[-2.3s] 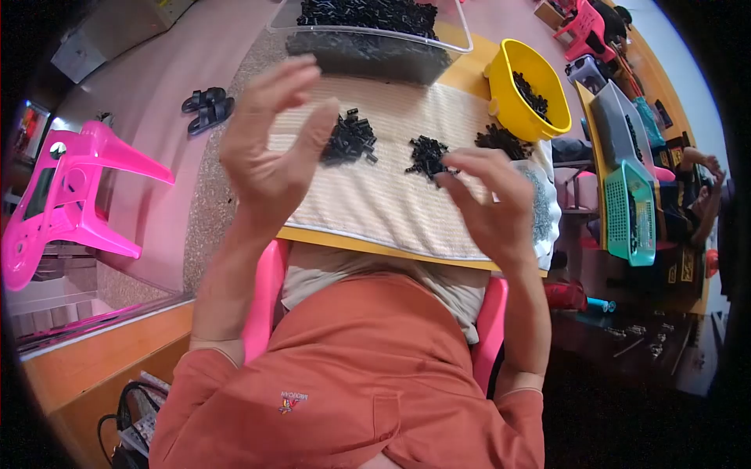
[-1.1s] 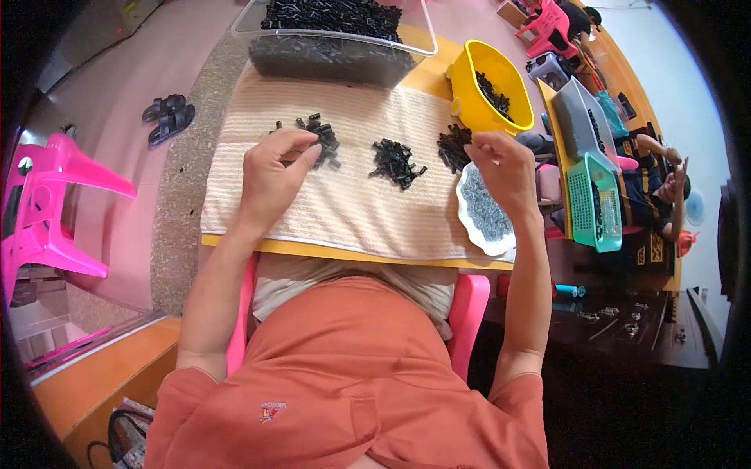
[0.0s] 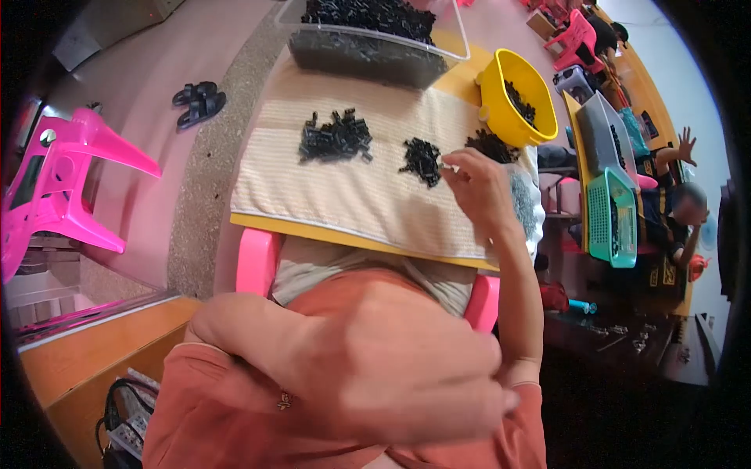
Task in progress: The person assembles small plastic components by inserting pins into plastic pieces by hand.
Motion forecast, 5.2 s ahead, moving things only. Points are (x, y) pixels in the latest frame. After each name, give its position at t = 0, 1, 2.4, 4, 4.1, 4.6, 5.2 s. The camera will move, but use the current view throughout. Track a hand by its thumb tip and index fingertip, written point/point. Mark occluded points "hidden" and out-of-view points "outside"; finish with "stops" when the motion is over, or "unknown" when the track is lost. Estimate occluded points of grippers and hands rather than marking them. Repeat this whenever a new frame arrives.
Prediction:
small black plastic sleeve: hidden (374, 157) (388, 171) hidden (391, 176) stops
small black plastic pin: (442, 165) (380, 160) hidden hidden hidden hidden hidden
left hand: (490, 406)/(488, 396) (370, 156)/(369, 153) (382, 173)/(382, 167) unknown
right hand: (444, 172)/(446, 163) (382, 168)/(383, 160) (511, 255)/(515, 247) (510, 257)/(511, 251) (509, 257)/(511, 251) (508, 255)/(511, 251) (510, 250)/(513, 246)

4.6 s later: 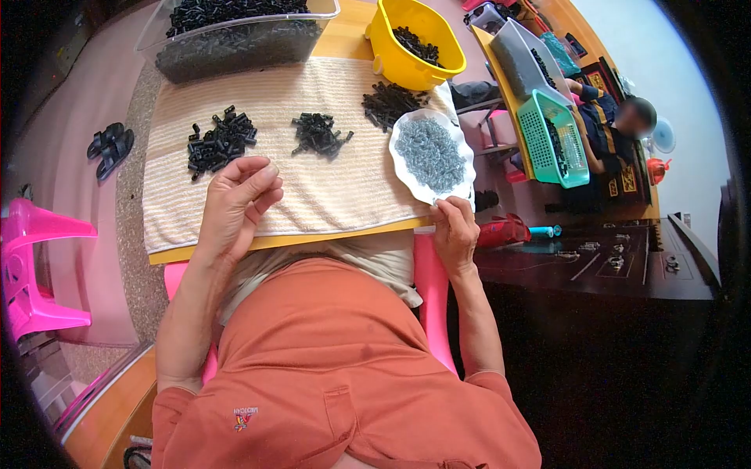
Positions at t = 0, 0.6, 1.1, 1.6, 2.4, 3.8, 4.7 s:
small black plastic sleeve: (273, 165) (275, 165) (275, 163) (275, 164) (281, 172) (287, 186) (290, 187)
tiny metal spring: (435, 204) (439, 194) (408, 184) (360, 179) (301, 165) (286, 181) hidden
left hand: (268, 168)/(265, 163) (269, 174)/(266, 161) (267, 172)/(268, 160) (267, 173)/(267, 161) (269, 175)/(268, 168) (283, 191)/(280, 188) (284, 191)/(281, 188)
right hand: (438, 207)/(441, 201) (438, 201)/(442, 196) (409, 191)/(409, 184) (356, 189)/(362, 183) (304, 177)/(302, 171) (296, 196)/(285, 181) (353, 143)/(350, 130)

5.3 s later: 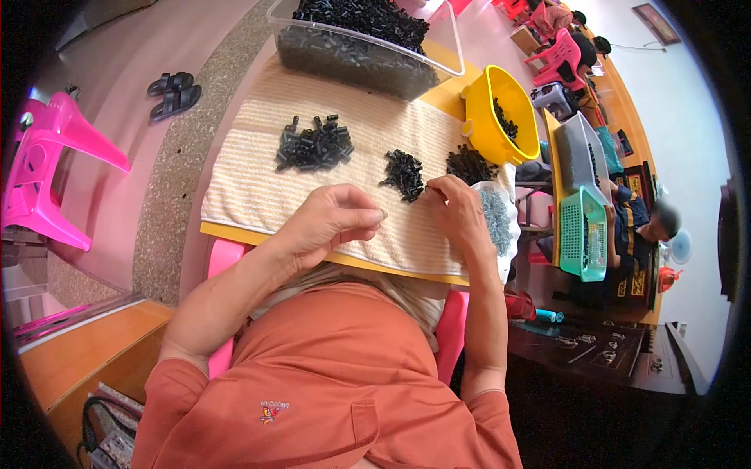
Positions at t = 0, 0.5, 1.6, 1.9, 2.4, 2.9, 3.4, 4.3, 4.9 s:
small black plastic pin: (427, 188) (415, 202) (386, 227) (384, 217) (385, 205) (385, 205) (397, 205) hidden hidden
left hand: (378, 215)/(372, 209) (376, 211)/(372, 205) (381, 230)/(373, 222) (379, 224)/(370, 216) (375, 209)/(362, 202) (376, 211)/(364, 205) (378, 212)/(374, 204) (367, 197)/(364, 192) (365, 195)/(362, 191)
right hand: (432, 193)/(432, 185) (418, 204)/(416, 198) (387, 233)/(386, 231) (385, 226)/(385, 221) (380, 221)/(393, 203) (373, 217)/(389, 202) (388, 215)/(402, 194) (427, 170)/(427, 157) (420, 172)/(421, 167)

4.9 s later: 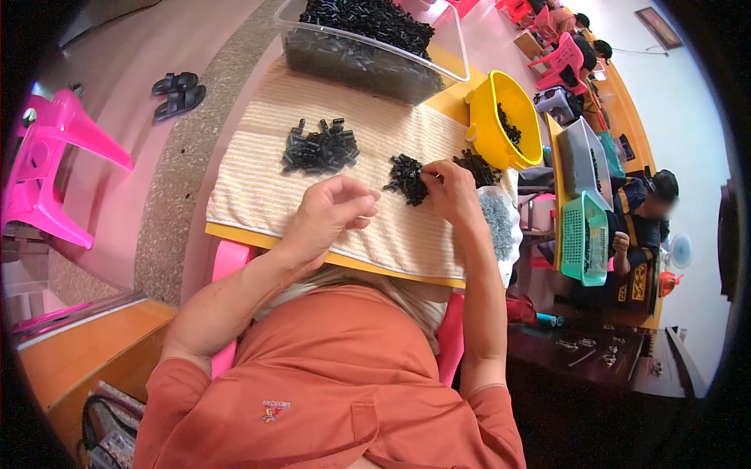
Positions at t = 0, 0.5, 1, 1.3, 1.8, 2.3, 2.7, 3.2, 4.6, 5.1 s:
small black plastic sleeve: hidden hidden hidden hidden (350, 170) (363, 177) (363, 181) (367, 187) (374, 194) (384, 207)
small black plastic pin: (422, 174) (400, 168) (399, 197) (410, 214) hidden hidden hidden hidden hidden hidden
left hand: (371, 199)/(368, 195) (335, 165)/(336, 153) (326, 176)/(327, 167) (323, 172)/(324, 164) (343, 177)/(348, 165) (356, 185)/(362, 171) (361, 189)/(365, 173) (365, 195)/(368, 181) (371, 205)/(372, 190) (385, 224)/(391, 214)
right hand: (425, 176)/(426, 171) (392, 171)/(399, 166) (395, 204)/(400, 196) (407, 221)/(412, 214) (486, 247)/(492, 239) (479, 248)/(481, 242) (474, 250)/(479, 243) (469, 253)/(477, 249) (481, 252)/(485, 248) (477, 247)/(476, 243)

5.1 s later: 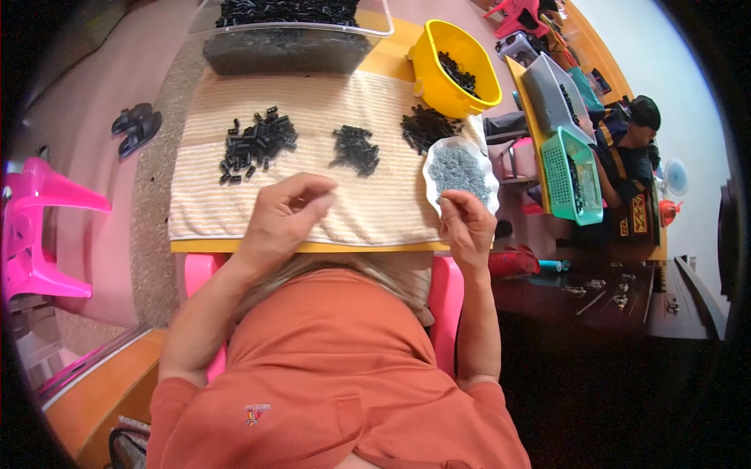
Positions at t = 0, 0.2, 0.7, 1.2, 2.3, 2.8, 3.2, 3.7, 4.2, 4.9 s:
small black plastic sleeve: (323, 183) (328, 187) (341, 199) (336, 200) (336, 199) (319, 178) (304, 164) (305, 165) (314, 170) (311, 171)
small black plastic pin: hidden (400, 200) (347, 199) (342, 199) (342, 198) hidden hidden hidden hidden hidden
tiny metal spring: (442, 196) (401, 197) (346, 195) hidden hidden (342, 171) (347, 171) (353, 171) (348, 174) (327, 183)
left hand: (329, 201)/(334, 188) (337, 209)/(343, 196) (335, 207)/(339, 199) (334, 206)/(333, 199) (334, 208)/(332, 200) (317, 188)/(316, 182) (301, 172)/(304, 161) stops
right hand: (442, 203)/(440, 199) (406, 201)/(401, 196) (351, 202)/(347, 196) (346, 204)/(338, 202) (345, 203)/(342, 198) (340, 180)/(341, 173) (338, 172)/(340, 165) (354, 176)/(355, 171) (349, 180)/(350, 177) (330, 192)/(331, 187)

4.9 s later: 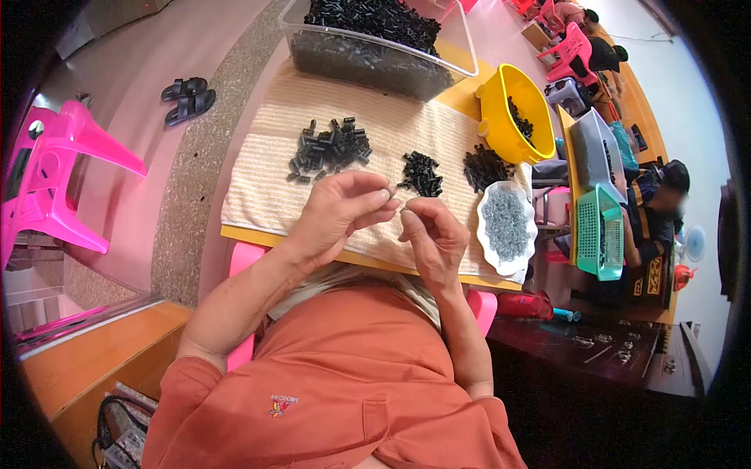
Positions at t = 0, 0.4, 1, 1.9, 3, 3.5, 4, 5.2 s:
small black plastic sleeve: (392, 192) (395, 204) (396, 211) (390, 197) (391, 200) (391, 201) (392, 203) (399, 220)
small black plastic pin: hidden hidden hidden hidden hidden (423, 195) (428, 199) (405, 218)
left hand: (380, 195)/(386, 185) (386, 202)/(391, 195) (390, 215)/(389, 206) (384, 204)/(385, 194) (386, 205)/(385, 198) (386, 206)/(385, 198) (387, 207)/(386, 199) (394, 224)/(394, 216)
right hand: (405, 215)/(406, 211) (402, 214)/(406, 208) (402, 220)/(400, 204) (435, 208)/(430, 199) (430, 206)/(428, 202) (427, 200)/(429, 192) (427, 206)/(428, 197) (404, 228)/(407, 219)

